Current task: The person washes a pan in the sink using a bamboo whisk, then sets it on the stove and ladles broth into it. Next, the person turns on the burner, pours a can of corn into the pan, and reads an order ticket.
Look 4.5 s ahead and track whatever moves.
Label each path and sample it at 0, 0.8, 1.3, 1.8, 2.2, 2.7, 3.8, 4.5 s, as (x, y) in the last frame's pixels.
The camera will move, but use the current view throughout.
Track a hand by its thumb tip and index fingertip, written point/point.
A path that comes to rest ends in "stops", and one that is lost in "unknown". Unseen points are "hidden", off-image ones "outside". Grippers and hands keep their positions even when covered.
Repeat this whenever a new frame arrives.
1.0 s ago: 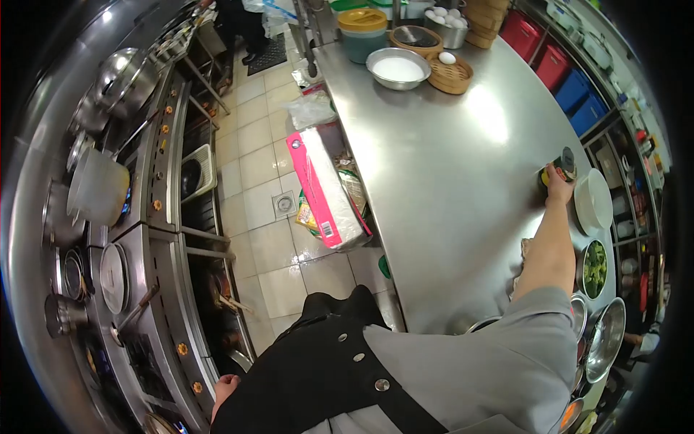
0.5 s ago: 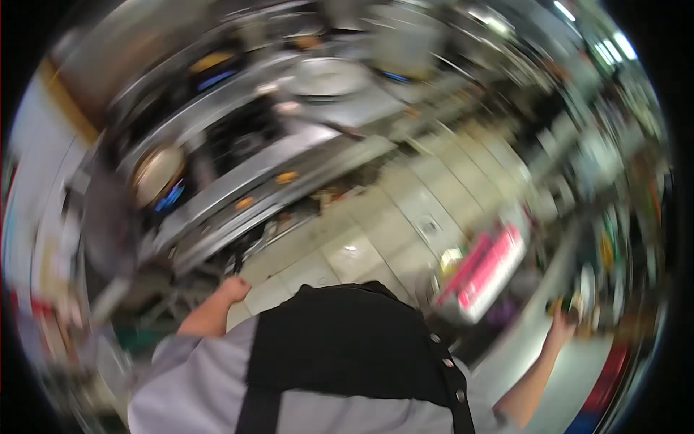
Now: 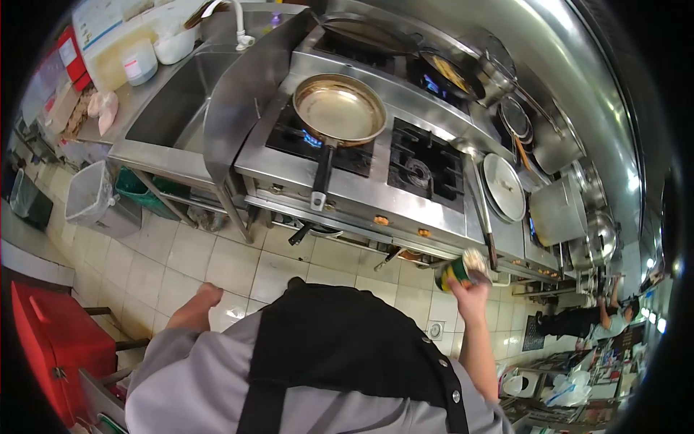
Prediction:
green can of corn: (460, 271) (371, 109) (365, 94) (368, 94) (369, 96) (367, 105) stops
left hand: (221, 291)/(217, 301) (320, 172)/(321, 179) (296, 169)/(296, 176) (284, 165)/(282, 176) (250, 179)/(254, 188) (250, 182)/(252, 193) (273, 162)/(275, 175) (269, 159)/(272, 175)
right hand: (452, 280)/(463, 266) (373, 115)/(376, 95) (371, 87)/(368, 86) (384, 85)/(375, 90) (375, 99)/(383, 89) (372, 106)/(382, 93) (372, 128)/(386, 107) (373, 127)/(386, 105)

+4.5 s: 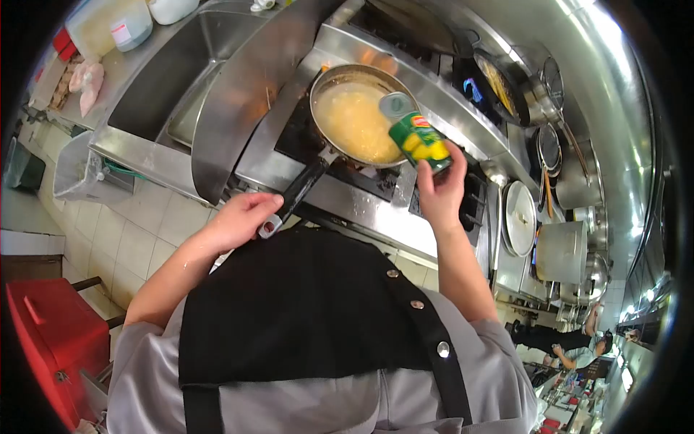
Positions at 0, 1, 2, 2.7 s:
green can of corn: (420, 142) (405, 139) (341, 324) (60, 264)
left hand: (280, 199)/(282, 212) (236, 216)/(248, 227) (316, 368)/(325, 321) (75, 339)/(55, 312)
right hand: (416, 167)/(440, 144) (409, 164)/(431, 145) (361, 266)/(319, 274) (43, 251)/(50, 257)

